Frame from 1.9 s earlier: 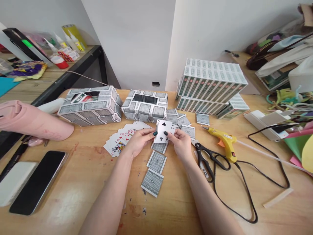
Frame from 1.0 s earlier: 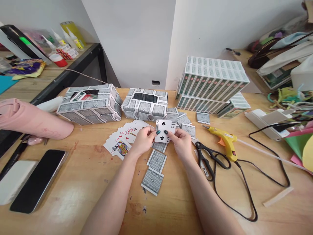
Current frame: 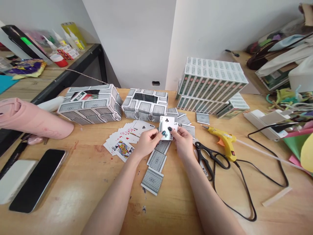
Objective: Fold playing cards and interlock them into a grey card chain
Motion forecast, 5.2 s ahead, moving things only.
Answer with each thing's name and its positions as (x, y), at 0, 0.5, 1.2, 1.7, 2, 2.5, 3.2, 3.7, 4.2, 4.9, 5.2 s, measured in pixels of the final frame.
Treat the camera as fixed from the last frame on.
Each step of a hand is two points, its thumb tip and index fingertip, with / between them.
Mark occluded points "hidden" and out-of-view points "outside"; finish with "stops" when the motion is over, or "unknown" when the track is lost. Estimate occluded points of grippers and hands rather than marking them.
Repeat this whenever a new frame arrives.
pair of playing cards (two of clubs and a three): (167, 128) (163, 131) (160, 134) (160, 133) (158, 131) (162, 129) (164, 128) (164, 128) (164, 128) (169, 131) (168, 132)
left hand: (164, 134)/(156, 142) (160, 131)/(156, 139) (157, 129)/(151, 137) (155, 128)/(152, 137) (152, 127)/(152, 135) (158, 129)/(157, 133) (159, 131)/(157, 121) (159, 131)/(157, 120) (160, 134)/(159, 136) (162, 138)/(163, 140) (162, 138)/(164, 140)
right hand: (171, 129)/(170, 128) (168, 131)/(167, 131) (164, 134)/(164, 137) (165, 134)/(163, 135) (165, 133)/(161, 131) (168, 131)/(165, 129) (170, 130)/(167, 128) (170, 131)/(166, 128) (172, 132)/(169, 131) (174, 131)/(172, 127) (176, 131)/(173, 128)

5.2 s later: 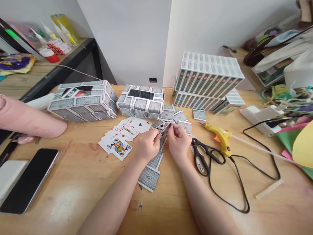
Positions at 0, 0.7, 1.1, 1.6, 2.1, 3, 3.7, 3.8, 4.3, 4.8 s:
pair of playing cards (two of clubs and a three): (164, 129) (157, 125) (160, 126) (155, 123) (156, 123) (158, 128) (153, 137) (153, 137) (154, 135) (155, 125)
left hand: (158, 135)/(160, 137) (154, 130)/(152, 135) (155, 133)/(154, 136) (152, 129)/(150, 133) (155, 128)/(152, 132) (156, 128)/(157, 127) (157, 125)/(162, 129) (157, 125)/(161, 128) (156, 124)/(158, 127) (152, 125)/(151, 116)
right hand: (172, 128)/(169, 124) (165, 128)/(162, 129) (166, 131)/(164, 132) (162, 131)/(158, 133) (165, 129)/(161, 128) (163, 127)/(159, 137) (153, 135)/(151, 146) (152, 136)/(151, 146) (159, 130)/(152, 138) (163, 128)/(159, 132)

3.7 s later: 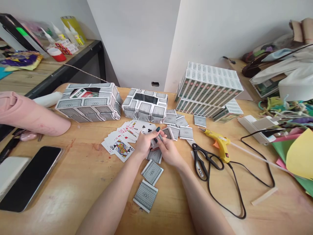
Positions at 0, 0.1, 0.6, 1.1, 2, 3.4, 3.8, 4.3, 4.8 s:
pair of playing cards (two of clubs and a three): (156, 140) (156, 140) (157, 138) (159, 129) (158, 133) (159, 135) stops
left hand: (161, 129)/(165, 132) (161, 129)/(164, 132) (159, 127)/(161, 130) (156, 129)/(155, 120) (154, 128)/(153, 122) (155, 128)/(153, 123) (156, 128)/(155, 121) stops
right hand: (156, 138)/(154, 148) (156, 139)/(154, 149) (162, 134)/(155, 141) (166, 132)/(162, 136) (164, 135)/(165, 122) (164, 136)/(163, 125) (165, 134)/(163, 125) (165, 134)/(163, 123) (166, 132)/(164, 128)

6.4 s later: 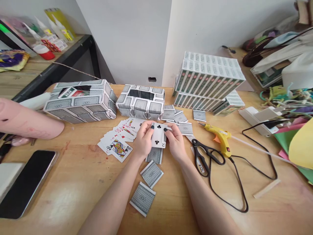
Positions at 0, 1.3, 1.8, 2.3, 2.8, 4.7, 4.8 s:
pair of playing cards (two of clubs and a three): (158, 134) (156, 143) (156, 135) (155, 139) (156, 139) (154, 136) (153, 136)
left hand: (154, 129)/(156, 125) (151, 133)/(156, 136) (155, 127)/(156, 125) (158, 129)/(159, 131) (159, 130)/(160, 130) (152, 129)/(153, 132) (151, 130)/(153, 134)
right hand: (165, 131)/(164, 129) (160, 130)/(161, 137) (160, 130)/(159, 130) (157, 133)/(157, 137) (160, 137)/(158, 139) unknown

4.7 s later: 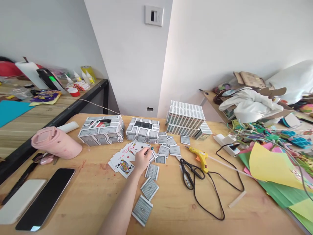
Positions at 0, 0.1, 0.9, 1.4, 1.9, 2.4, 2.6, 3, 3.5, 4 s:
pair of playing cards (two of clubs and a three): (153, 155) (152, 155) (153, 149) (154, 153) (154, 154) (154, 156) (154, 156) (153, 160) (153, 164) (153, 158)
left hand: (152, 149)/(152, 152) (151, 150)/(152, 154) (151, 150)/(150, 152) (150, 151)/(148, 156) (150, 152)/(153, 149) (148, 153)/(153, 150) (149, 153)/(153, 150) (149, 155)/(153, 155) (149, 158)/(153, 160) (155, 153)/(155, 152)

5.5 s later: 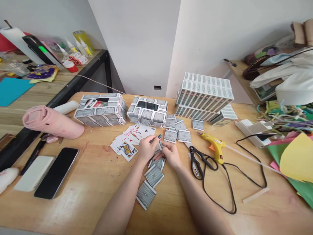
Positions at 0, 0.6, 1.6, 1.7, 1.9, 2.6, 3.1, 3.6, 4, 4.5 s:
pair of playing cards (two of clubs and a three): (157, 144) (158, 145) (156, 144) (156, 143) (159, 137) (159, 140) (160, 138) (161, 137) (160, 140) (159, 141)
left hand: (158, 138)/(160, 140) (157, 137)/(158, 142) (155, 135)/(157, 138) (153, 134)/(157, 136) (152, 133)/(154, 137) (153, 135)/(152, 145) (157, 137)/(154, 147) unknown
right hand: (159, 149)/(155, 149) (160, 148)/(154, 146) (158, 145)/(154, 144) (159, 143)/(155, 142) (163, 139)/(163, 142) (160, 140)/(161, 146) (160, 140)/(160, 147) (162, 139)/(162, 144) (160, 141)/(163, 144) (163, 140)/(164, 142)

